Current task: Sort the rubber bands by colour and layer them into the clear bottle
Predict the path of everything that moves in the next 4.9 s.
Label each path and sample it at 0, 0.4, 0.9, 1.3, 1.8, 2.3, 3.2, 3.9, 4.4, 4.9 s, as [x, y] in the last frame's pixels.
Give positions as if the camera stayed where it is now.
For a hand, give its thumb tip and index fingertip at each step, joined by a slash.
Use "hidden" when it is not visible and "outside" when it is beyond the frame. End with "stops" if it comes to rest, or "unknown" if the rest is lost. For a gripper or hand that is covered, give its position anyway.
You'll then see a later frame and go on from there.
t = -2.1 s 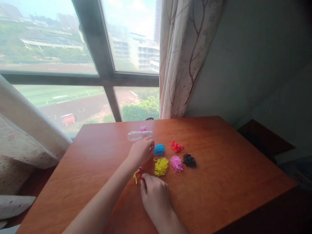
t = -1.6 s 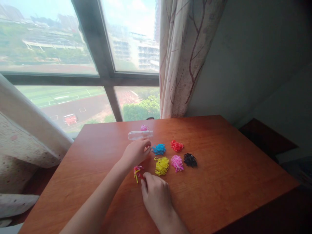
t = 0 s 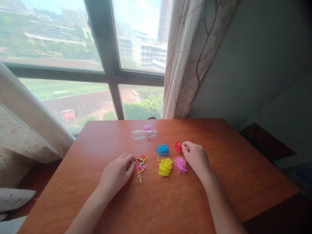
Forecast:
yellow rubber band: [140, 179] [140, 179] [140, 179] [140, 179] [140, 179] [143, 179] [166, 173] hidden hidden hidden
left hand: [135, 163]/[136, 165] [135, 162]/[138, 161] [136, 164]/[137, 165] [136, 164]/[137, 164] [135, 177]/[134, 180] [135, 178]/[134, 180] [135, 173]/[135, 178] [137, 175]/[135, 179] [135, 176]/[135, 180] [135, 172]/[135, 176]
right hand: [184, 146]/[182, 148] [156, 175]/[152, 179] [152, 184]/[148, 190] [152, 184]/[149, 190] [145, 187]/[145, 188] [150, 182]/[147, 186] [168, 174]/[165, 177] [144, 178]/[143, 175] [145, 175]/[142, 174] [149, 179]/[146, 181]

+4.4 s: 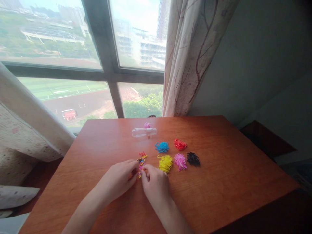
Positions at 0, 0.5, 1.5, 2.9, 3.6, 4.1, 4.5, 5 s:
red rubber band: hidden hidden hidden hidden [141, 155] [150, 159] [179, 143] hidden
left hand: [135, 173]/[135, 177] [135, 169]/[135, 173] [146, 163]/[146, 165] [135, 164]/[136, 166] [137, 163]/[137, 165] [150, 159]/[150, 162] [178, 147]/[175, 147] [164, 146]/[164, 146]
right hand: [145, 172]/[142, 172] [149, 175]/[146, 178] [162, 181]/[158, 185] [164, 160]/[164, 168] [153, 178]/[152, 188] stops

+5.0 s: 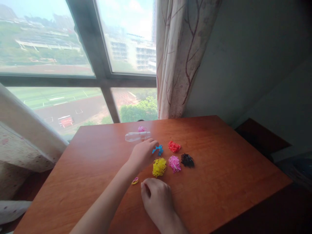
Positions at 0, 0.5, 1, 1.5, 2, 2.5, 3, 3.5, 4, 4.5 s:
yellow rubber band: [135, 183] [135, 183] [134, 177] [135, 175] [161, 170] hidden hidden hidden hidden hidden
pink rubber band: [136, 180] [136, 180] [137, 175] [138, 174] [164, 169] [181, 169] [179, 166] hidden hidden hidden
yellow rubber band: hidden hidden hidden hidden [135, 169] [135, 169] [135, 169] [134, 169] [154, 166] hidden
left hand: [157, 150]/[157, 149] [127, 166]/[129, 166] [126, 169]/[127, 171] [127, 175]/[133, 174] [129, 173]/[133, 174] [129, 172]/[133, 173] [128, 171]/[132, 174] [128, 172]/[132, 174] [152, 166]/[153, 168] [142, 162]/[144, 161]
right hand: [147, 184]/[144, 192] [144, 184]/[140, 185] [139, 181]/[137, 183] [140, 179]/[137, 180] [163, 171]/[162, 174] [183, 170]/[182, 172] [182, 168]/[180, 167] [163, 179]/[159, 181] [155, 189]/[150, 193] [154, 190]/[150, 193]

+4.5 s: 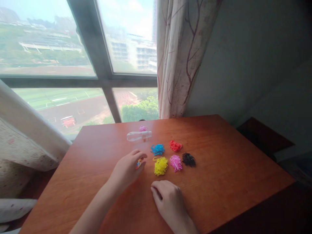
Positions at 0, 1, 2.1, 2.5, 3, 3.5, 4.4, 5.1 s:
pink rubber band: hidden [140, 171] [143, 171] [143, 174] [149, 175] [181, 166] hidden hidden
yellow rubber band: hidden hidden [141, 171] [141, 172] [139, 172] [141, 169] [159, 165] hidden
left hand: [143, 162]/[146, 160] [131, 169]/[131, 174] [131, 170]/[136, 170] [135, 176]/[142, 177] [135, 174]/[139, 178] [139, 171]/[142, 175] [157, 165]/[162, 166] [130, 168]/[133, 168]
right hand: [156, 189]/[152, 192] [143, 179]/[142, 175] [145, 175]/[142, 178] [146, 177]/[143, 179] [154, 176]/[152, 180] [183, 166]/[182, 167] [162, 185]/[156, 182] [150, 183]/[147, 180]

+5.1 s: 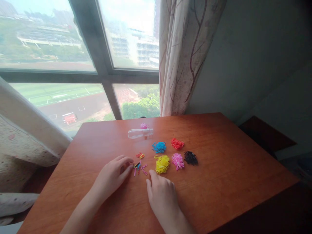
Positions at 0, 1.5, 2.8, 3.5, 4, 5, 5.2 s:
pink rubber band: [135, 173] [135, 172] [171, 164] hidden hidden hidden hidden
red rubber band: [139, 155] [139, 155] [139, 155] hidden hidden [139, 162] [144, 159]
left hand: [131, 166]/[134, 166] [133, 169]/[132, 173] [163, 164]/[164, 167] [152, 153]/[153, 154] [138, 160]/[140, 162] [133, 167]/[134, 171] [132, 167]/[134, 171]
right hand: [151, 181]/[149, 178] [168, 174]/[164, 173] [153, 186]/[151, 190] [153, 186]/[148, 187] [151, 182]/[148, 177] [142, 162]/[141, 164] [140, 160]/[140, 161]

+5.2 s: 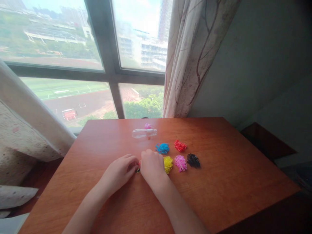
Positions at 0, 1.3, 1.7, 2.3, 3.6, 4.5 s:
red rubber band: [148, 159] [180, 145] [177, 145] hidden hidden hidden
left hand: [137, 165]/[138, 170] [137, 165]/[137, 169] [138, 165]/[137, 170] [136, 164]/[137, 168] [160, 146]/[161, 146] [133, 172]/[135, 176]
right hand: [144, 159]/[143, 160] [182, 144]/[180, 146] [179, 145]/[177, 149] [154, 178]/[150, 183] [151, 187]/[146, 191] [149, 177]/[146, 177]

